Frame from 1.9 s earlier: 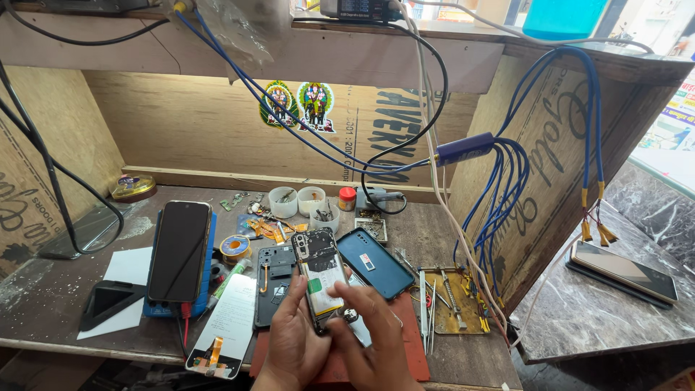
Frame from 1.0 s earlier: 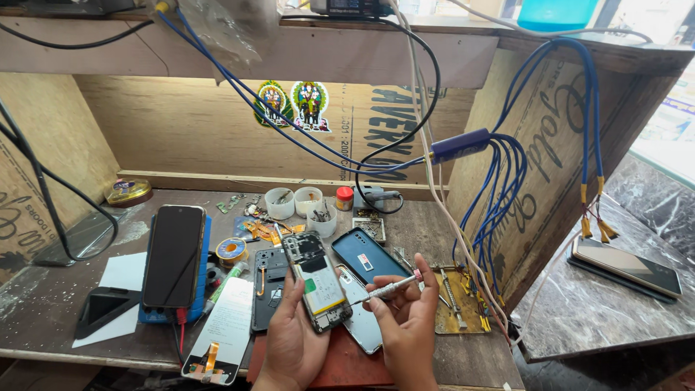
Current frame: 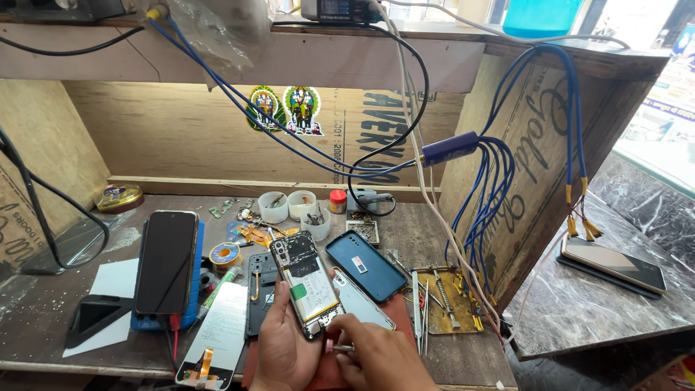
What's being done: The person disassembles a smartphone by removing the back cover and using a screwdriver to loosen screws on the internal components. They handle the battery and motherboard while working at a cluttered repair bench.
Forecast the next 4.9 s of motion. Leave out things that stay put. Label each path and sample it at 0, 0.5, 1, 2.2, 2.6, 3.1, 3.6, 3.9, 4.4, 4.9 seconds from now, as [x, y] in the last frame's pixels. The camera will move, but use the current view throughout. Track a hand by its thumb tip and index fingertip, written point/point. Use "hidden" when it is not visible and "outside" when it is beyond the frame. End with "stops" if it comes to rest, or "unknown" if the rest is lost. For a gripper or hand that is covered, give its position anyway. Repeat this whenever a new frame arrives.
opened smartphone with exposed battery: [307, 283] [311, 284] [352, 264] [325, 289] [321, 292] [323, 292] [333, 295] [334, 296] [333, 294] [328, 295]
silver precision screwdriver with pink cap: [341, 348] [377, 306] [376, 307] [404, 283] [348, 314] [353, 315] [353, 318] [355, 318] [355, 320] [365, 325]
small black phone speaker module: [323, 325] [327, 324] hidden [335, 335] [330, 338] stops
left hand: [280, 282]/[308, 262] [282, 283]/[307, 260] [356, 283]/[344, 246] [294, 281]/[325, 257] [289, 280]/[324, 261] [292, 279]/[328, 264] [305, 280]/[343, 270] [307, 279]/[346, 271] [306, 278]/[345, 270] [296, 278]/[341, 270]
right hand: [345, 357]/[340, 328] [365, 317]/[367, 297] [383, 318]/[374, 300] [403, 298]/[409, 266] [344, 347]/[351, 312] [345, 348]/[348, 316] [345, 351]/[357, 332] [344, 349]/[357, 330] [346, 352]/[360, 334] [345, 347]/[349, 327]

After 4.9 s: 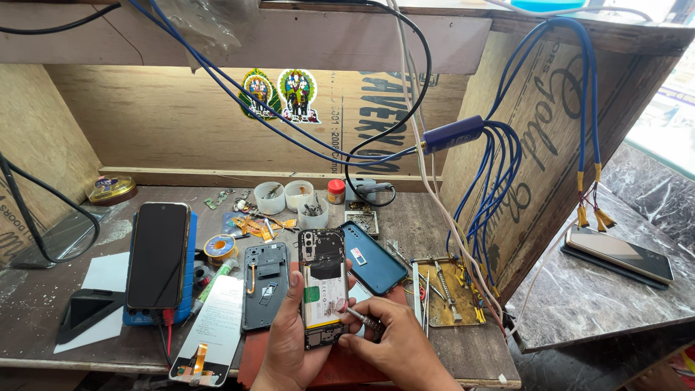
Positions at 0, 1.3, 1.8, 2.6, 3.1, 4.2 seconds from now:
silver precision screwdriver with pink cap: [363, 318] [369, 302] [365, 317] [345, 319] [356, 313] [397, 288]
left hand: [290, 271]/[337, 262] [279, 272]/[319, 255] [279, 274]/[319, 258] [278, 276]/[318, 259] [280, 275]/[318, 259] [327, 274]/[309, 246]
right hand: [343, 341]/[346, 320] [367, 311]/[400, 269] [344, 324]/[375, 297] [354, 316]/[356, 297] [354, 318]/[369, 292] [386, 301]/[428, 262]

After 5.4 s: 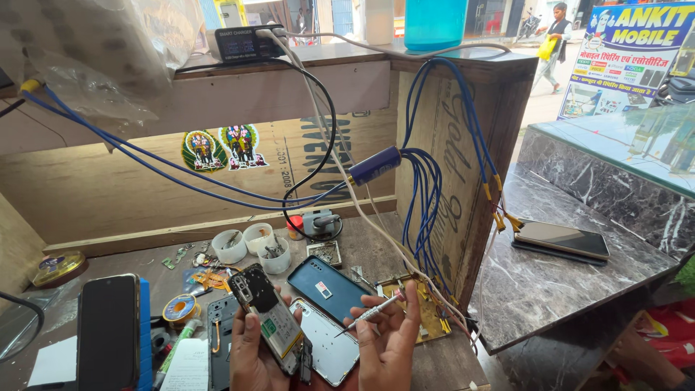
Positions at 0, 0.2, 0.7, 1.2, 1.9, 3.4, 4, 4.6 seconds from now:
silver precision screwdriver with pink cap: [374, 312] [361, 314] [323, 355] [357, 346] [351, 350] [335, 379] [331, 356] [338, 361]
small black phone speaker module: [304, 359] [302, 357] [292, 360] [324, 325] [324, 329] hidden [320, 337] hidden
left hand: [247, 313]/[256, 292] [239, 314]/[258, 291] [221, 316]/[252, 290] [226, 318]/[255, 290] [223, 319]/[259, 290] [224, 319]/[259, 293] [218, 324]/[251, 294] [223, 317]/[262, 287]
right hand: [364, 323]/[412, 284] [355, 329]/[390, 284] [309, 379]/[304, 338] [330, 336]/[336, 306] [329, 336]/[335, 308] [328, 351]/[328, 337] [324, 346]/[326, 326] [322, 337]/[326, 328]

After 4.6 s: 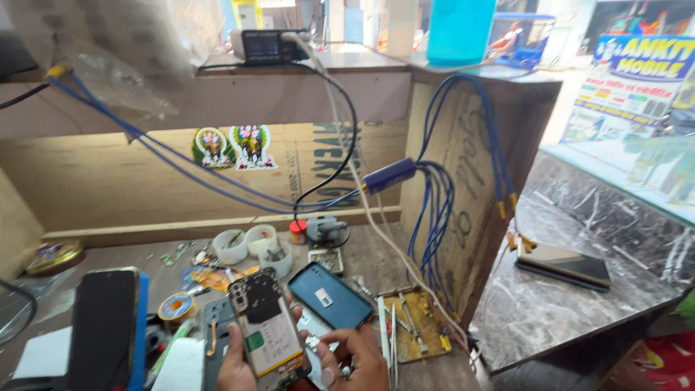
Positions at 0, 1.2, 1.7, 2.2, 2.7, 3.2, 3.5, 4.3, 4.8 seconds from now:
opened smartphone with exposed battery: [268, 330] [272, 331] [270, 328] [278, 343] [279, 343] [280, 347] stops
left hand: [225, 320]/[265, 292] [230, 327]/[271, 301] [237, 323]/[280, 298] [230, 329]/[274, 301] stops
right hand: [322, 347]/[327, 339] [308, 362]/[315, 353] [293, 359]/[303, 351] [324, 345]/[332, 347] [327, 348]/[333, 349] [325, 348]/[328, 345] [326, 353]/[329, 346] stops

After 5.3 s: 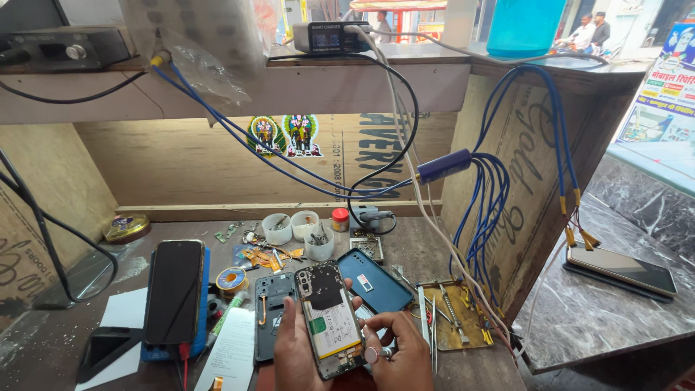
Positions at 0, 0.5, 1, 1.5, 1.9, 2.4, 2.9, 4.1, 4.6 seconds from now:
silver precision screwdriver with pink cap: [378, 353] [377, 353] [377, 354] [376, 354] [381, 351] [371, 336] [370, 355] [389, 342] [412, 298]
right hand: [369, 333]/[371, 322] [367, 334]/[368, 323] [366, 334]/[368, 324] [366, 333]/[368, 323] [365, 328]/[372, 327] [362, 322]/[369, 313] [355, 347]/[362, 330] [373, 325]/[378, 321] [410, 308]/[407, 287]

